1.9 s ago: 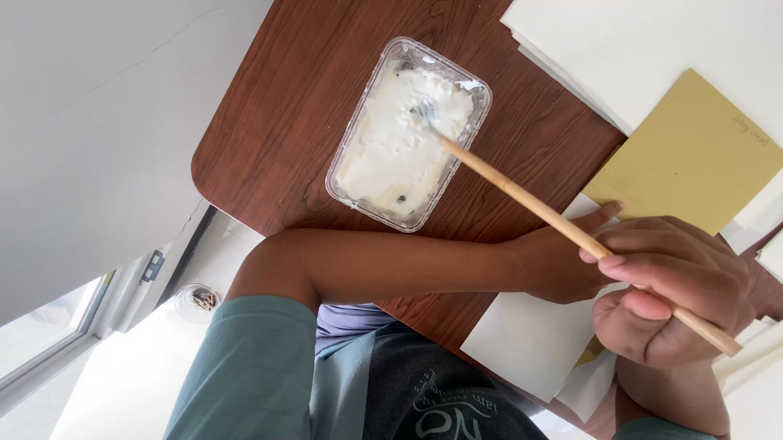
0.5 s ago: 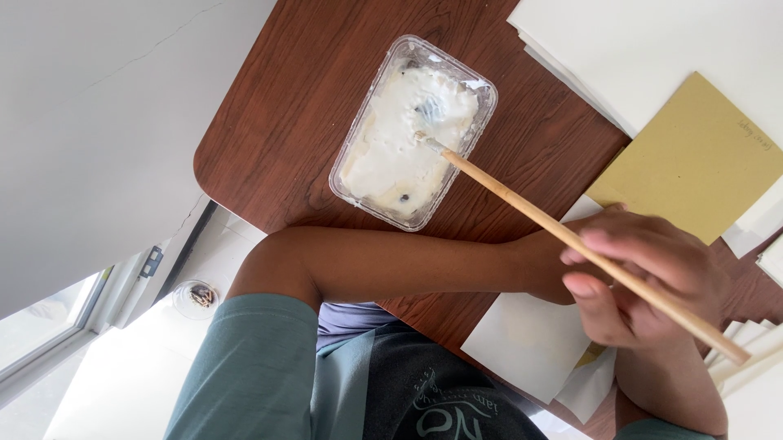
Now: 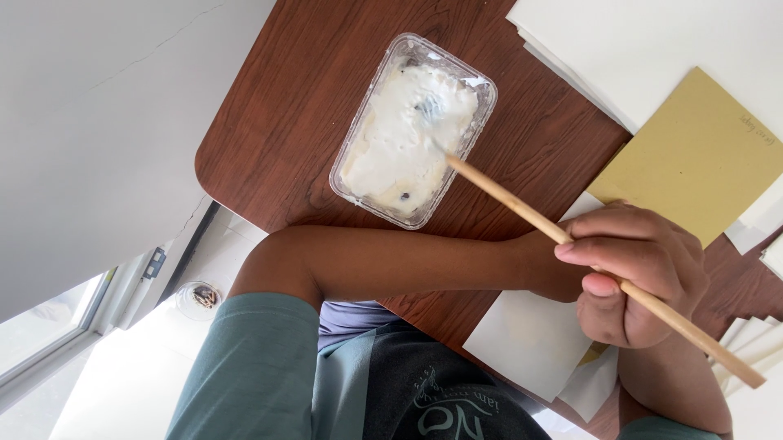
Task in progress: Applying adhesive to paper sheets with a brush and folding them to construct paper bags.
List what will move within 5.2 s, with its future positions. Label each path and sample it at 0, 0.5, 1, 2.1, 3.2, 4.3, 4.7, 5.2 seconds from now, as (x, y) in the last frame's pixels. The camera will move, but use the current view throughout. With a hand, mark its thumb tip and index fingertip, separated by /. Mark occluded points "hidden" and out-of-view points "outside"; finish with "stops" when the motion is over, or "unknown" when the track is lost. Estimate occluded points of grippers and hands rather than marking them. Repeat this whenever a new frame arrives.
long wooden-handled brush: (596, 260) (718, 280) (778, 289) outside outside (743, 429) outside outside
left hand: (641, 289)/(659, 273) (612, 278)/(644, 265) (604, 287)/(635, 260) (621, 318)/(672, 256) (601, 332)/(669, 250) stops

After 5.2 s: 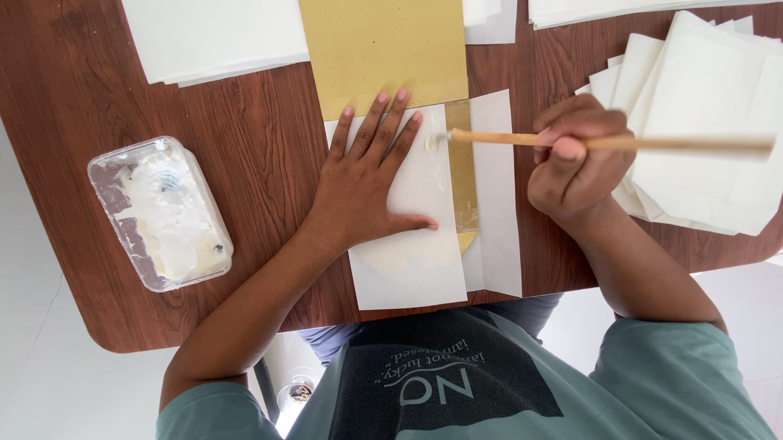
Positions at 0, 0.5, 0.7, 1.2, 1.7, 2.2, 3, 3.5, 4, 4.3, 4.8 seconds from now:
long wooden-handled brush: (599, 143) (554, 218) (525, 222) (530, 217) (564, 213) (582, 218) (592, 123) (537, 246) (599, 208) (533, 141) (543, 105)
right hand: (566, 145)/(546, 133) (539, 226)/(532, 197) (515, 238)/(517, 208) (514, 232)/(514, 202) (540, 216)/(526, 196) (545, 221)/(527, 202) (592, 128)/(555, 135) (516, 240)/(516, 226) (548, 216)/(524, 197) (452, 192)/(449, 185) (465, 146)/(465, 149)

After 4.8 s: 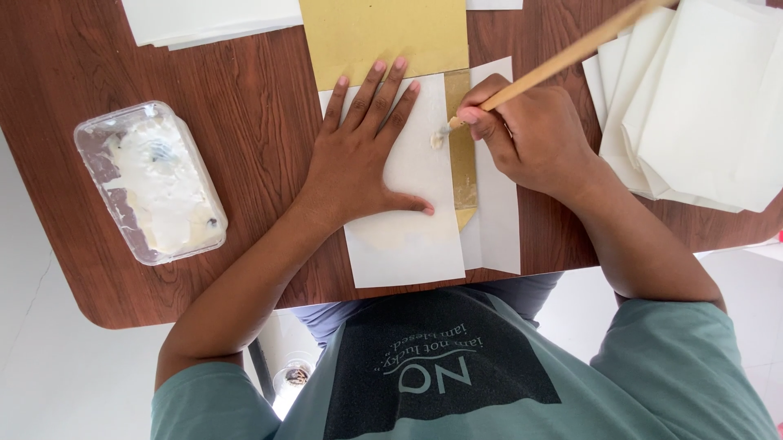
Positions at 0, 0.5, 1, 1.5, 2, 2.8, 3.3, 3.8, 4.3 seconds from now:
long wooden-handled brush: (553, 67) (540, 109) (578, 96) (540, 76) (532, 55) (579, 94) (599, 89) (546, 78) (499, 81)
right hand: (470, 111)/(469, 118) (456, 149)/(457, 149) (469, 112)/(468, 111) (458, 134)/(459, 139) (482, 77)/(473, 86) (463, 131)/(456, 133) (474, 136)/(467, 135) (486, 119)/(472, 128) (470, 123)/(463, 138)

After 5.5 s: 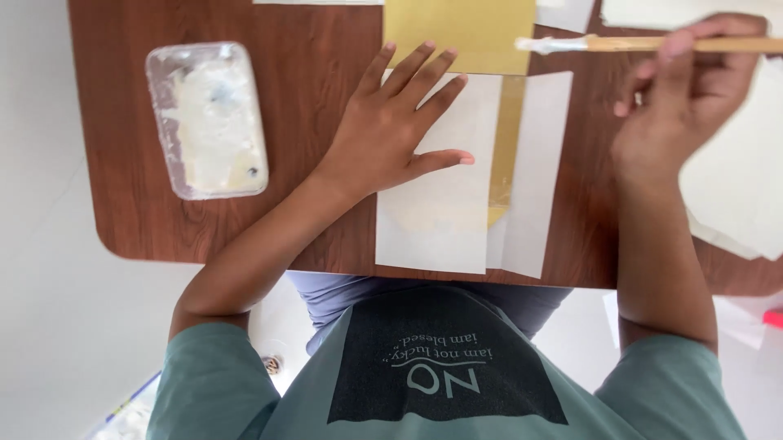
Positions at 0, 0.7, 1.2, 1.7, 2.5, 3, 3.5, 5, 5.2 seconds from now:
long wooden-handled brush: (679, 44) (513, 58) (396, 68) (396, 163) (419, 163) (420, 171) (411, 187) (664, 142) (651, 239)
clear plastic tub of glue: (207, 120) (207, 120) (259, 120) (288, 135) (285, 135) (286, 136) (287, 136) (244, 92) (244, 92)
left hand: (474, 156)/(459, 78) (269, 190)/(157, 132) (303, 196)/(212, 143) (347, 215)/(226, 161) (341, 210)/(229, 160) (341, 211)/(232, 161) (341, 210)/(229, 160) (451, 221)/(463, 112) (455, 222)/(465, 110)
right hand: (683, 29)/(694, 42) (518, 49)/(531, 45) (364, 84)/(369, 76) (331, 154)/(331, 140) (348, 153)/(355, 137) (348, 153)/(353, 139) (349, 147)/(354, 138) (593, 150)/(581, 152) (559, 214)/(567, 206)

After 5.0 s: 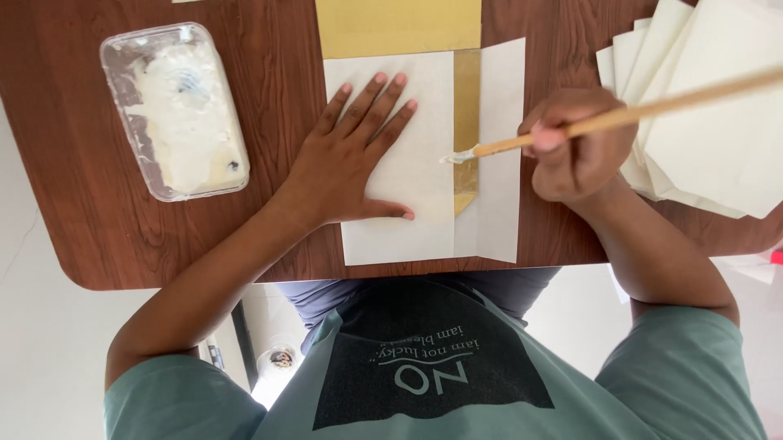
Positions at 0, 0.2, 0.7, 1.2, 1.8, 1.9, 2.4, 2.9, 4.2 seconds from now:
long wooden-handled brush: (624, 116) (616, 225) (551, 256) (588, 128) (581, 210) (577, 133) (590, 148) (590, 183) (570, 104)
left hand: (417, 218)/(414, 100) (422, 218)/(417, 98) (413, 195)/(416, 101) (416, 196)/(419, 100) (417, 196)/(419, 100) (417, 203)/(420, 100) stops
right hand: (547, 133)/(540, 133) (517, 208)/(531, 193) (461, 222)/(487, 211) (496, 140)/(499, 137) (473, 195)/(483, 190) (477, 170)/(485, 185) (502, 143)/(503, 144) (482, 178)/(482, 174) (490, 148)/(483, 163)

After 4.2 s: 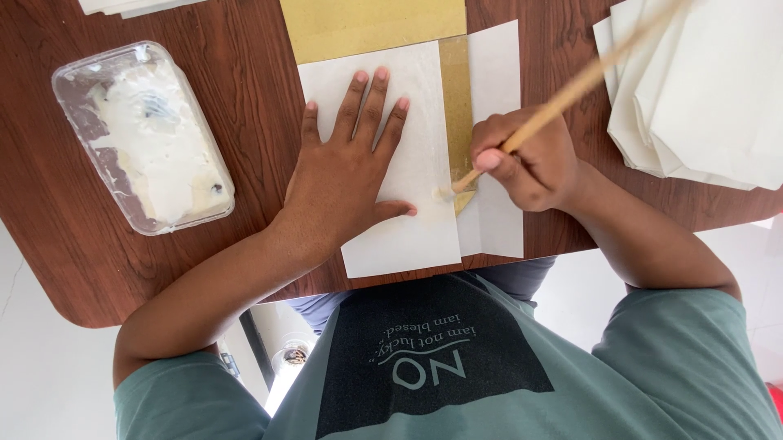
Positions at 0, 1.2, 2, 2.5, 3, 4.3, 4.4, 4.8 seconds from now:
long wooden-handled brush: (569, 95) (619, 153) (593, 109) (605, 107) (647, 147) (562, 215) (559, 129) (569, 161)
right hand: (486, 151)/(479, 164) (516, 161)/(499, 162) (505, 166)/(486, 166) (507, 169)/(489, 170) (509, 171)/(494, 166) (470, 201)/(474, 197) (479, 198)/(475, 199) (473, 193)/(466, 189)

